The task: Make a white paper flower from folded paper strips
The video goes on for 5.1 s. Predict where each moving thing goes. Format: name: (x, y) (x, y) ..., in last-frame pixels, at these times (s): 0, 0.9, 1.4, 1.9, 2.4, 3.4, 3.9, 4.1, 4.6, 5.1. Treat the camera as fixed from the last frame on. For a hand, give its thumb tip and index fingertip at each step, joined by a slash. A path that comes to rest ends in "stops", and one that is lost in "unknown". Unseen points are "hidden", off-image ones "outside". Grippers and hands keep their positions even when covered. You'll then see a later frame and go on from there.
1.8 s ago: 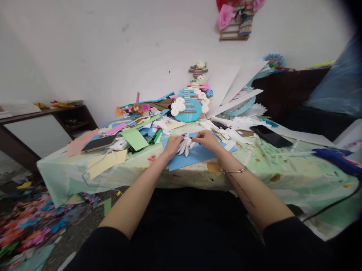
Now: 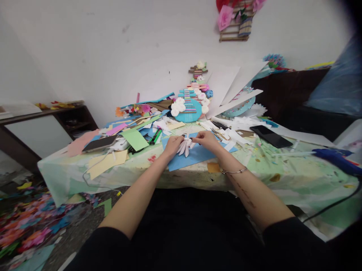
white paper flower: (186, 144) (186, 144) (182, 139) (191, 148) (190, 152) (188, 151) stops
thin wooden stick: hidden hidden (200, 134) (203, 126) (196, 135) (193, 134) stops
left hand: (184, 137)/(180, 145) (185, 137)/(181, 146) (181, 134)/(183, 137) (192, 145)/(194, 145) (190, 140)/(191, 140) (189, 140)/(189, 137) (190, 142)/(190, 139) (190, 142)/(190, 139) (189, 137)/(189, 137) (188, 138)/(188, 139)
right hand: (191, 139)/(197, 142) (191, 139)/(197, 142) (197, 133)/(202, 138) (193, 132)/(195, 136) (189, 138)/(193, 142) (192, 134)/(188, 134) (194, 138)/(186, 135) (194, 138)/(186, 135) (192, 138)/(189, 135) (193, 137)/(193, 142)

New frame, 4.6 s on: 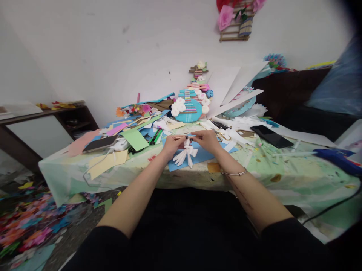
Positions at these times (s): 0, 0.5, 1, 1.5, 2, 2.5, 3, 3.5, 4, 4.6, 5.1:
left hand: (189, 137)/(189, 137) (188, 138)/(188, 139) (189, 138)/(189, 138) (189, 142)/(190, 137) (191, 142)/(188, 138) (189, 139)/(188, 136) (188, 142)/(187, 137) stops
right hand: (192, 138)/(190, 135) (193, 137)/(193, 142) (192, 136)/(194, 143) (191, 137)/(195, 141) (192, 137)/(195, 140) (193, 135)/(195, 140) (193, 135)/(197, 141) (193, 135)/(198, 140) (193, 135)/(196, 139) (193, 136)/(196, 138) (193, 135)/(199, 143)

